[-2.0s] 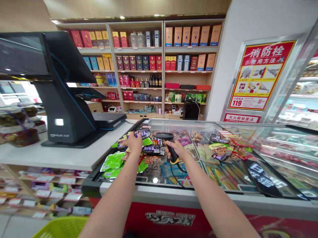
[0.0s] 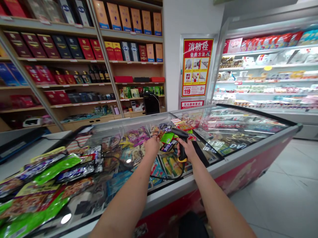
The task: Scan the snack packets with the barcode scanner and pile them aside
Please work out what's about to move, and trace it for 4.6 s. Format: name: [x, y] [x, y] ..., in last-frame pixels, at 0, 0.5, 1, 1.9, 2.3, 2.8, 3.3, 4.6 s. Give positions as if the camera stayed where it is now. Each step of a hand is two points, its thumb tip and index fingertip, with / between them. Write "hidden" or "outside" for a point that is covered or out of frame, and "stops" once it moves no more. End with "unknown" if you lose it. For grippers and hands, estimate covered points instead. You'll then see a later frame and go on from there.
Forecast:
black and yellow barcode scanner: [182, 141] [170, 144] [173, 143] [173, 143] [172, 144] [172, 146] [148, 146] [145, 145]
yellow-topped brown snack packet: [156, 133] [149, 130] [147, 132] [152, 131] [151, 130] [150, 130] [111, 137] [33, 172]
left hand: [156, 139]/[157, 140] [153, 135]/[149, 134] [149, 135]/[149, 134] [151, 133]/[149, 134] [149, 134]/[148, 133] [149, 135]/[148, 133] [107, 143]/[107, 142] [131, 142]/[127, 138]
right hand: [178, 139]/[178, 141] [165, 142]/[168, 144] [168, 142]/[171, 145] [168, 142]/[170, 145] [167, 144]/[170, 146] [167, 144]/[169, 146] [141, 147]/[147, 150] [137, 146]/[143, 147]

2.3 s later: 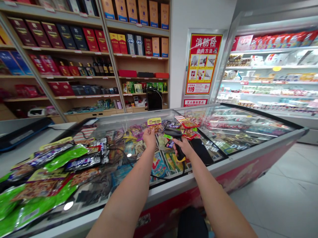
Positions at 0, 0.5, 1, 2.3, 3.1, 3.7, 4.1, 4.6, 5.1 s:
black and yellow barcode scanner: [177, 140] [176, 142] [154, 141] [151, 140] [184, 137] [173, 141] [173, 142] [162, 141] [101, 152]
yellow-topped brown snack packet: [155, 125] [154, 125] [117, 130] [41, 159] stops
purple and black snack packet: [170, 143] [170, 143] hidden hidden [163, 140] [149, 130] [148, 130] [141, 132] [62, 145]
left hand: [153, 130]/[152, 128] [153, 130]/[152, 128] [113, 135]/[113, 135] [136, 136]/[132, 132] [159, 137]/[157, 136] [144, 129]/[145, 132] [144, 129]/[144, 131] [136, 132]/[137, 135] [53, 145]/[55, 149]
right hand: [172, 139]/[175, 142] [172, 140]/[174, 142] [147, 141]/[152, 144] [144, 139]/[149, 141] [181, 134]/[181, 136] [167, 140]/[170, 142] [167, 141]/[170, 144] [157, 140]/[159, 141] [89, 153]/[99, 154]

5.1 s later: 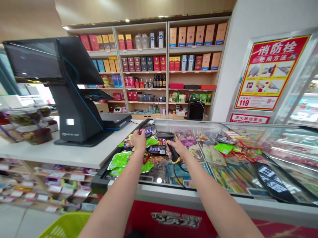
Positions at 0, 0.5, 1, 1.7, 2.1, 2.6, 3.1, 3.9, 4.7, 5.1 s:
black and yellow barcode scanner: [170, 143] [154, 144] [190, 141] [239, 148] [238, 149] [235, 151] [233, 153] [232, 154] [180, 145] [165, 144]
purple and black snack packet: [148, 132] [138, 135] [133, 136] [133, 136] [133, 136] [133, 136] [133, 136] [133, 136] hidden hidden
green snack packet: [224, 148] [224, 148] [224, 148] [222, 144] [211, 140] [205, 131] [209, 134] [207, 135] [144, 132] [141, 134]
left hand: [143, 131]/[143, 133] [134, 137]/[132, 133] [170, 133]/[169, 129] [223, 148]/[213, 141] [208, 140]/[206, 138] [197, 130]/[197, 132] [201, 133]/[201, 134] [200, 133]/[200, 134] [137, 129]/[138, 131] [134, 131]/[130, 126]
right hand: [165, 141]/[167, 144] [148, 142]/[151, 145] [184, 139]/[186, 142] [234, 145]/[234, 151] [233, 145]/[234, 150] [230, 150]/[231, 153] [228, 152]/[229, 155] [228, 152]/[228, 156] [175, 145]/[177, 147] [159, 146]/[163, 146]

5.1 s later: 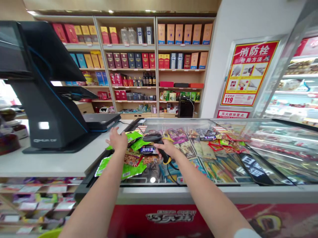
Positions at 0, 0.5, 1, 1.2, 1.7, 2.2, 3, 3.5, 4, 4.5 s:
black and yellow barcode scanner: [158, 143] [200, 140] [224, 141] [223, 140] [223, 140] [211, 144] [213, 146] [212, 145] [186, 143] [176, 144]
purple and black snack packet: [208, 137] [208, 137] [206, 132] [207, 132] [195, 130] [184, 134] [184, 133] [182, 132] [141, 130] [130, 135]
left hand: [123, 132]/[119, 127] [174, 131]/[172, 127] [203, 136]/[199, 130] [203, 138]/[203, 132] [195, 132]/[195, 132] [188, 135]/[186, 135] [186, 133]/[185, 133] [185, 134]/[183, 134] [144, 131]/[143, 132] [131, 136]/[115, 132]
right hand: [152, 146]/[156, 146] [195, 140]/[197, 141] [218, 138]/[220, 143] [217, 138]/[218, 141] [220, 140]/[218, 142] [208, 144]/[208, 146] [208, 146]/[210, 148] [208, 145]/[207, 147] [182, 144]/[184, 146] [171, 145]/[174, 147]

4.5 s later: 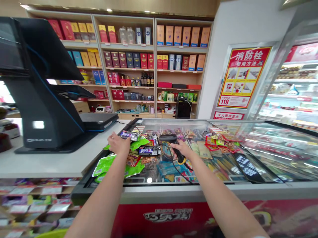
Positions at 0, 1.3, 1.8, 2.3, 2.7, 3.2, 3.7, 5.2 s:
black and yellow barcode scanner: [174, 144] [223, 142] [221, 144] [221, 146] [221, 147] [207, 143] [162, 145] [227, 144]
red-edged snack packet: hidden [205, 135] [195, 132] [196, 130] [195, 130] [182, 129] [136, 136] [135, 136]
left hand: [130, 137]/[113, 132] [210, 142]/[206, 140] [194, 136]/[193, 135] [193, 135]/[193, 134] [193, 136]/[193, 134] [181, 135]/[180, 133] [134, 139]/[133, 137] [211, 145]/[208, 140]
right hand: [169, 145]/[172, 147] [218, 140]/[218, 144] [217, 143]/[217, 146] [215, 145]/[217, 148] [216, 145]/[216, 149] [204, 142]/[202, 144] [157, 146]/[159, 146] [223, 141]/[221, 145]

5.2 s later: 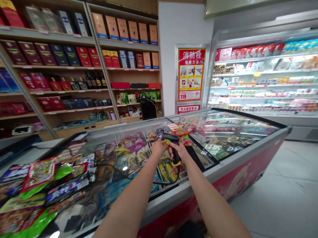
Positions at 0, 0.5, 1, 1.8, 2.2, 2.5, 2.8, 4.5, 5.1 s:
black and yellow barcode scanner: [174, 144] [174, 145] [172, 149] [171, 149] [151, 152] [112, 166] [87, 179] [170, 138] [166, 144]
red-edged snack packet: [164, 142] [152, 137] [150, 135] [148, 136] [124, 143] [65, 169] [45, 179] [75, 188] [75, 188]
purple and black snack packet: [161, 135] [161, 135] [161, 135] [161, 135] [161, 135] [161, 135] [161, 135] hidden [141, 141]
left hand: [166, 146]/[163, 142] [151, 140]/[151, 140] [146, 138]/[146, 137] [146, 139]/[146, 137] [123, 147]/[123, 146] [67, 168]/[68, 167] [50, 181]/[51, 178] unknown
right hand: [169, 143]/[170, 147] [167, 145]/[169, 147] [166, 149]/[169, 151] [166, 150]/[168, 151] [146, 154]/[149, 154] [103, 170]/[111, 170] [74, 185]/[87, 181] [165, 137]/[168, 138] [160, 143]/[162, 144]

